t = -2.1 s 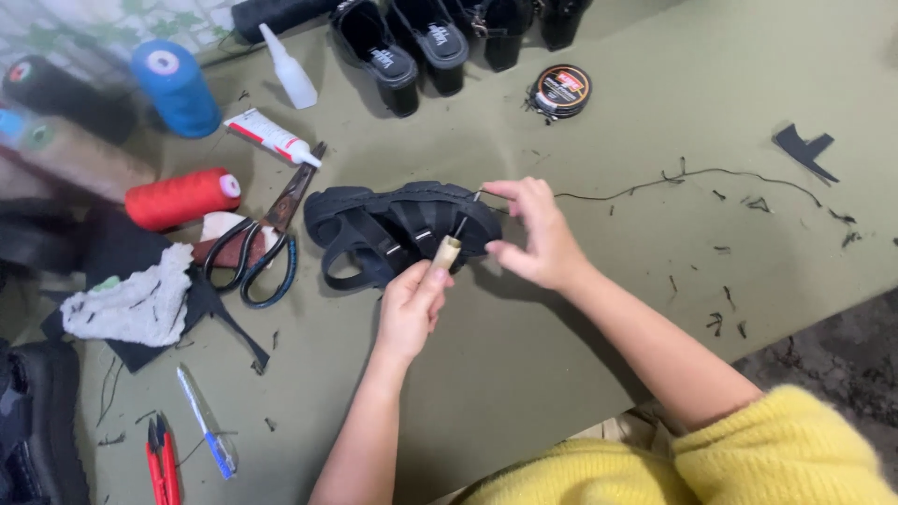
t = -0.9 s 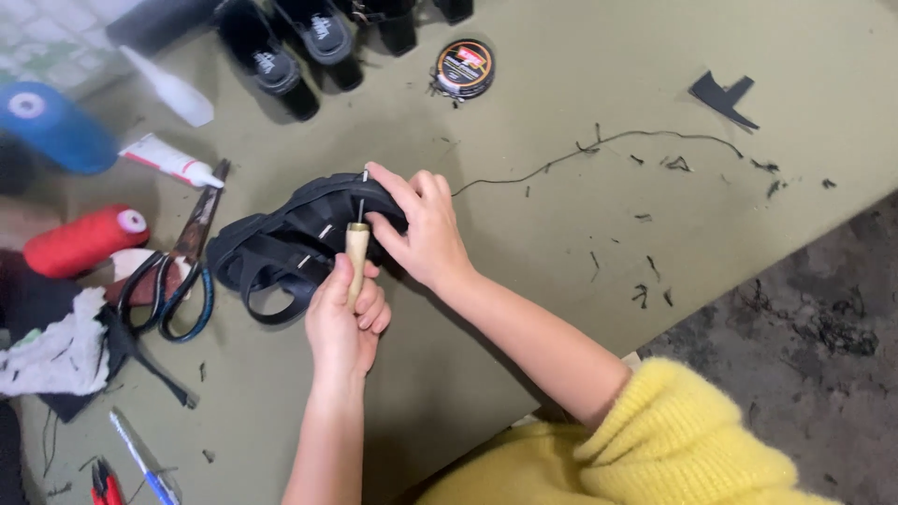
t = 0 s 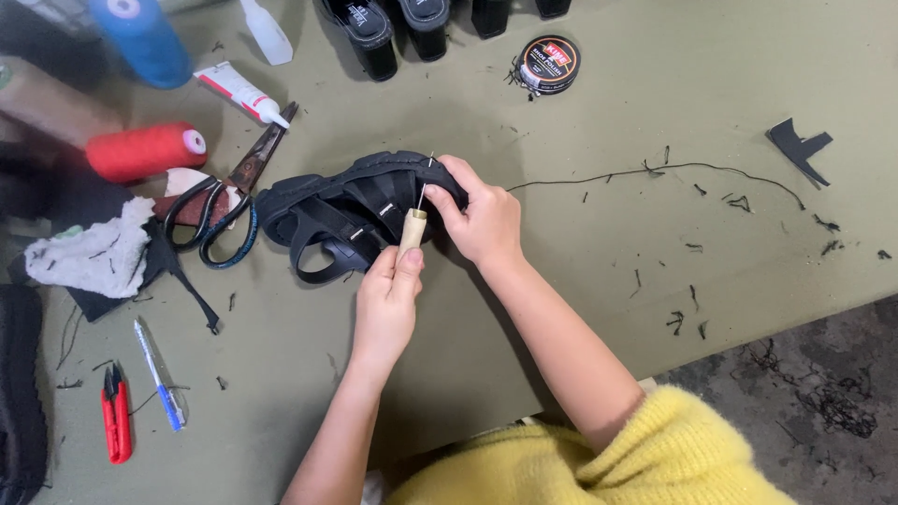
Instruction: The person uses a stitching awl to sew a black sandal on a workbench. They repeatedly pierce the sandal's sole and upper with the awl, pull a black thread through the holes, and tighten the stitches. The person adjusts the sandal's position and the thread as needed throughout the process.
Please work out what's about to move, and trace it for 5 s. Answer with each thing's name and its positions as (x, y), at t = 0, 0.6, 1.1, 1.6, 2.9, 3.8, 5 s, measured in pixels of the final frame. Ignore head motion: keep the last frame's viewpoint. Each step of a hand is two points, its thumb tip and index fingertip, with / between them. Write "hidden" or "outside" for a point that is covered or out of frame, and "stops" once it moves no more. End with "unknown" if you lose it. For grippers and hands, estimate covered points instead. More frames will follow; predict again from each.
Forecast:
black strappy sandal: (359, 210) (347, 216) (349, 215) (348, 214) (348, 206) (344, 208) (378, 155)
wooden-handled stitching awl: (414, 224) (400, 238) (398, 234) (397, 234) (399, 228) (401, 236) (411, 266)
left hand: (411, 248)/(421, 272) (411, 271)/(388, 276) (393, 259)/(397, 280) (394, 259)/(399, 281) (392, 251)/(402, 273) (391, 256)/(407, 281) (402, 290)/(424, 313)
right hand: (428, 190)/(437, 167) (420, 198)/(450, 207) (416, 199)/(454, 170) (415, 206)/(451, 162) (414, 182)/(421, 158) (414, 184)/(422, 158) (439, 166)/(465, 162)

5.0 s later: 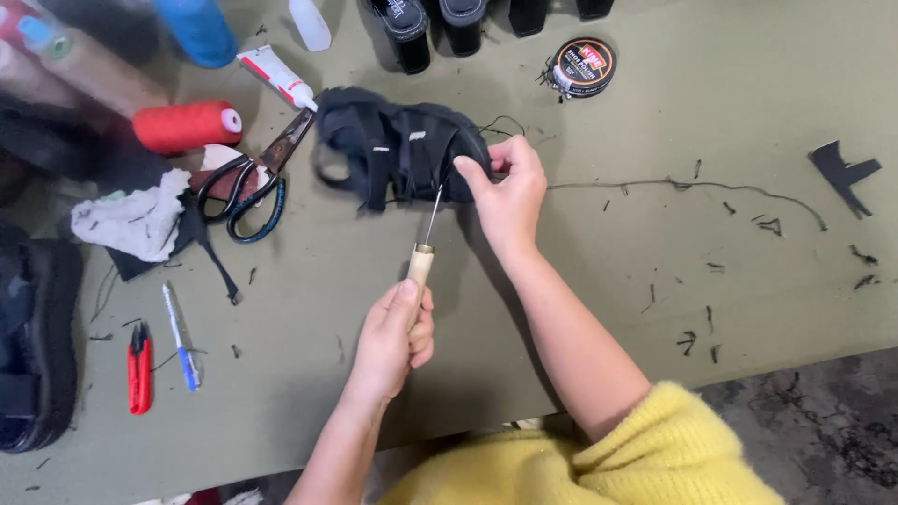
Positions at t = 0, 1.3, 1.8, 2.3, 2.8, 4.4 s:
black strappy sandal: (400, 149) (367, 203) stops
wooden-handled stitching awl: (421, 261) (371, 296) (374, 302) (379, 303) (363, 301) (368, 284)
long black thread: (652, 182) (616, 191) stops
left hand: (410, 283)/(429, 308) (372, 326)/(353, 362) (372, 329)/(346, 365) (375, 327)/(365, 359) (359, 326)/(357, 355) (356, 302)/(362, 324)
right hand: (459, 165)/(485, 163) (425, 206)/(458, 202) (426, 206)/(458, 202) (425, 207)/(456, 202) (426, 207)/(458, 203) (432, 204)/(459, 193)

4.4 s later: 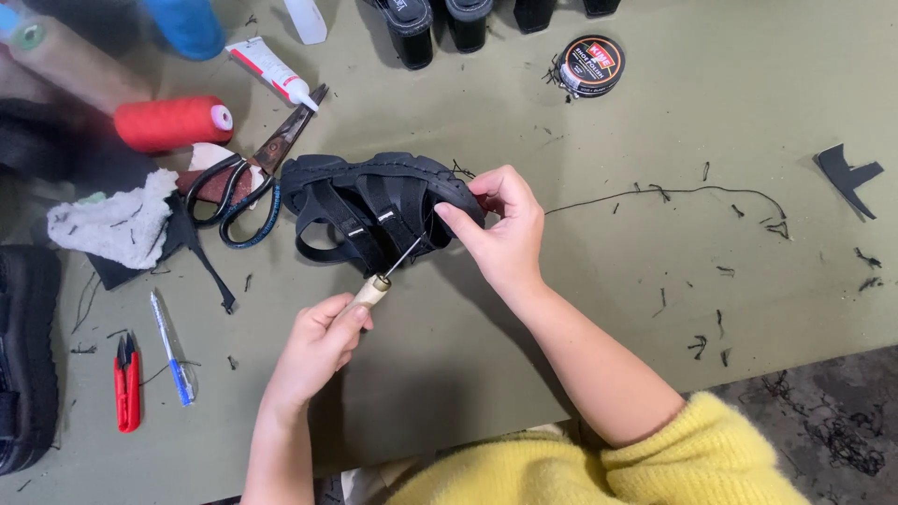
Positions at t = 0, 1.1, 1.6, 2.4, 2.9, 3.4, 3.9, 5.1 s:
black strappy sandal: (379, 208) (383, 206) (390, 236) (383, 236) (388, 233) (389, 226) (383, 223) (381, 217)
wooden-handled stitching awl: (373, 289) (118, 413) (388, 146) (385, 138) (384, 137) (385, 128) (307, 122) (386, 285)
long black thread: (634, 192) (634, 194) (630, 193) (661, 233) (673, 223) (691, 207) (691, 241) (690, 236)
left hand: (361, 309)/(368, 331) (152, 428)/(191, 439) (399, 173)/(381, 175) (390, 161)/(363, 193) (398, 165)/(371, 183) (396, 156)/(370, 179) (334, 139)/(328, 143) (410, 290)/(417, 290)
right hand: (443, 206)/(471, 195) (450, 213)/(479, 204) (461, 257)/(473, 236) (855, 267)/(874, 282) unknown

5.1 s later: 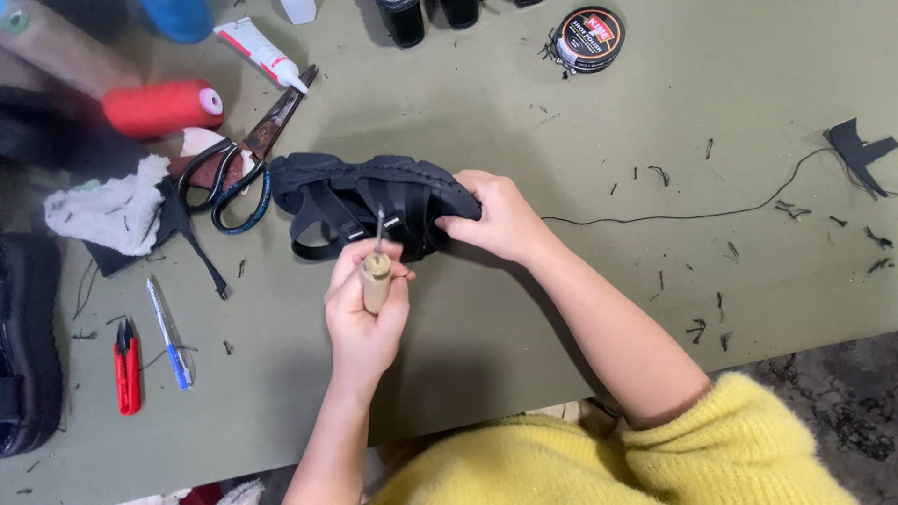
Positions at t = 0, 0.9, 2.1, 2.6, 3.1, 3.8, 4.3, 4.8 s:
black strappy sandal: (373, 202) (372, 188) (371, 186) (369, 181) (369, 181) (369, 186) (367, 204) (368, 214)
wooden-handled stitching awl: (376, 271) (303, 189) (340, 228) (375, 218) (376, 217) (384, 228) (376, 247) (381, 257)
long black thread: (688, 217) (647, 199) (656, 205) (650, 216) (660, 212) (654, 209) (686, 208) (693, 215)
left hand: (401, 276)/(407, 276) (349, 233)/(350, 245) (388, 252)/(384, 270) (409, 242)/(409, 252) (410, 234)/(412, 248) (417, 243)/(417, 256) (413, 265)/(412, 280) (412, 277)/(412, 289)
right hand: (442, 222)/(443, 203) (434, 213)/(442, 200) (439, 199)/(450, 202) (463, 179)/(466, 175) (467, 224)/(477, 227) (447, 179)/(447, 169) (434, 198)/(448, 186) (441, 221)/(450, 199)

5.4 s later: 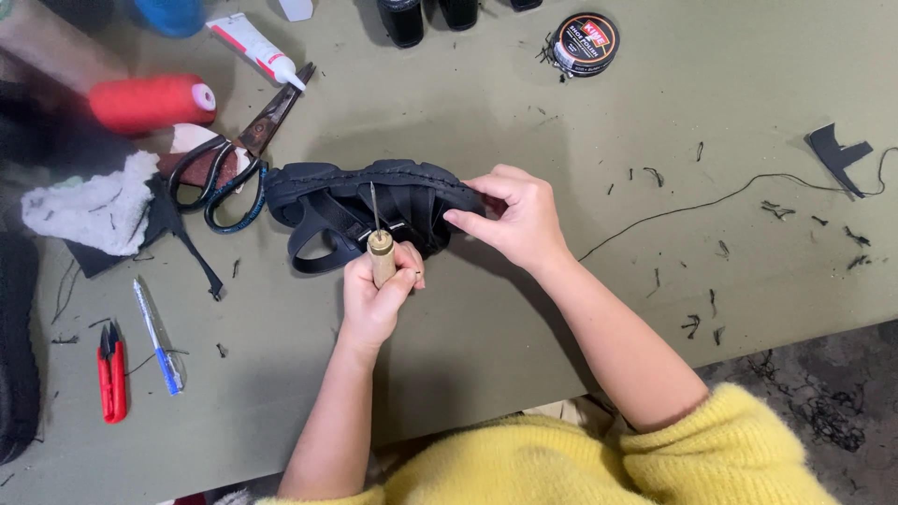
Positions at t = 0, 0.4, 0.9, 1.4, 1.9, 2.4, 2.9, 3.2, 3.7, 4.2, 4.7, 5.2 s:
black strappy sandal: (370, 209) (373, 204) (366, 224) (379, 248) (379, 248) (379, 248) (379, 248) (379, 248) (379, 242) (352, 259) (345, 290) (347, 298)
wooden-handled stitching awl: (380, 248) (378, 232) (341, 227) (351, 201) (343, 211) (271, 233) (334, 277) (394, 266) (401, 250) (383, 313) (386, 350) (382, 358)
long black thread: (682, 209) (680, 210) (706, 207) (705, 209) (634, 184) (665, 160) (602, 177) (557, 197) stops
left hand: (416, 269)/(415, 283) (409, 265)/(406, 277) (386, 264)/(390, 270) (390, 234)/(393, 237) (381, 239)/(383, 247) (308, 248)/(306, 228) (339, 305)/(322, 286) (382, 287)/(373, 266) (388, 262)/(371, 245) (378, 328)/(366, 307) (381, 375)/(366, 349) (379, 384)/(370, 350)
right hand: (452, 214)/(459, 189) (455, 211)/(461, 191) (452, 215)/(457, 210) (526, 189)/(518, 211) (730, 106)/(726, 95) (560, 159)/(553, 142) (627, 137)/(618, 136) (531, 206)/(520, 217) (486, 228)/(477, 215) (433, 239)/(447, 219) (413, 284)/(405, 235) (414, 296)/(404, 248)

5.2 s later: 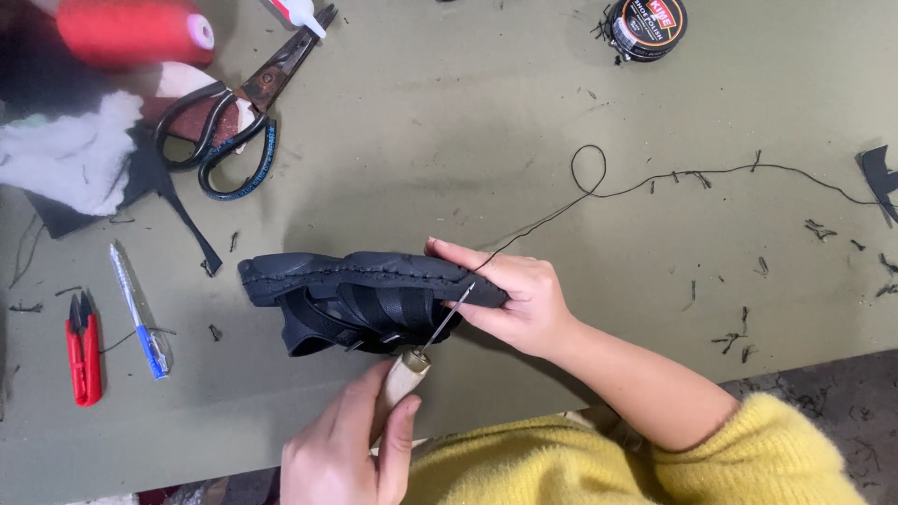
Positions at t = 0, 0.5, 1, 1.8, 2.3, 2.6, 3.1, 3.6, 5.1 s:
black strappy sandal: (368, 297) (382, 280) (390, 274) (442, 235) (445, 216) (441, 209) (437, 207) (430, 216) (427, 215)
wooden-handled stitching awl: (408, 370) (401, 377) (416, 362) (443, 290) (459, 257) (459, 257) (449, 266) (454, 269) (460, 282)
left hand: (406, 403)/(393, 359) (402, 411)/(384, 369) (418, 393)/(399, 356) (433, 322)/(418, 281) (455, 268)/(422, 266) (455, 261)/(422, 248) (443, 273)/(414, 259) (450, 278)/(412, 287) (468, 289)/(432, 297)
right hand: (446, 302)/(441, 247) (457, 289)/(457, 241) (462, 284)/(463, 231) (566, 275)/(558, 258) (534, 301)/(531, 251) (535, 297)/(529, 249) (538, 292)/(528, 251) (528, 310)/(527, 250) (531, 331)/(532, 240)

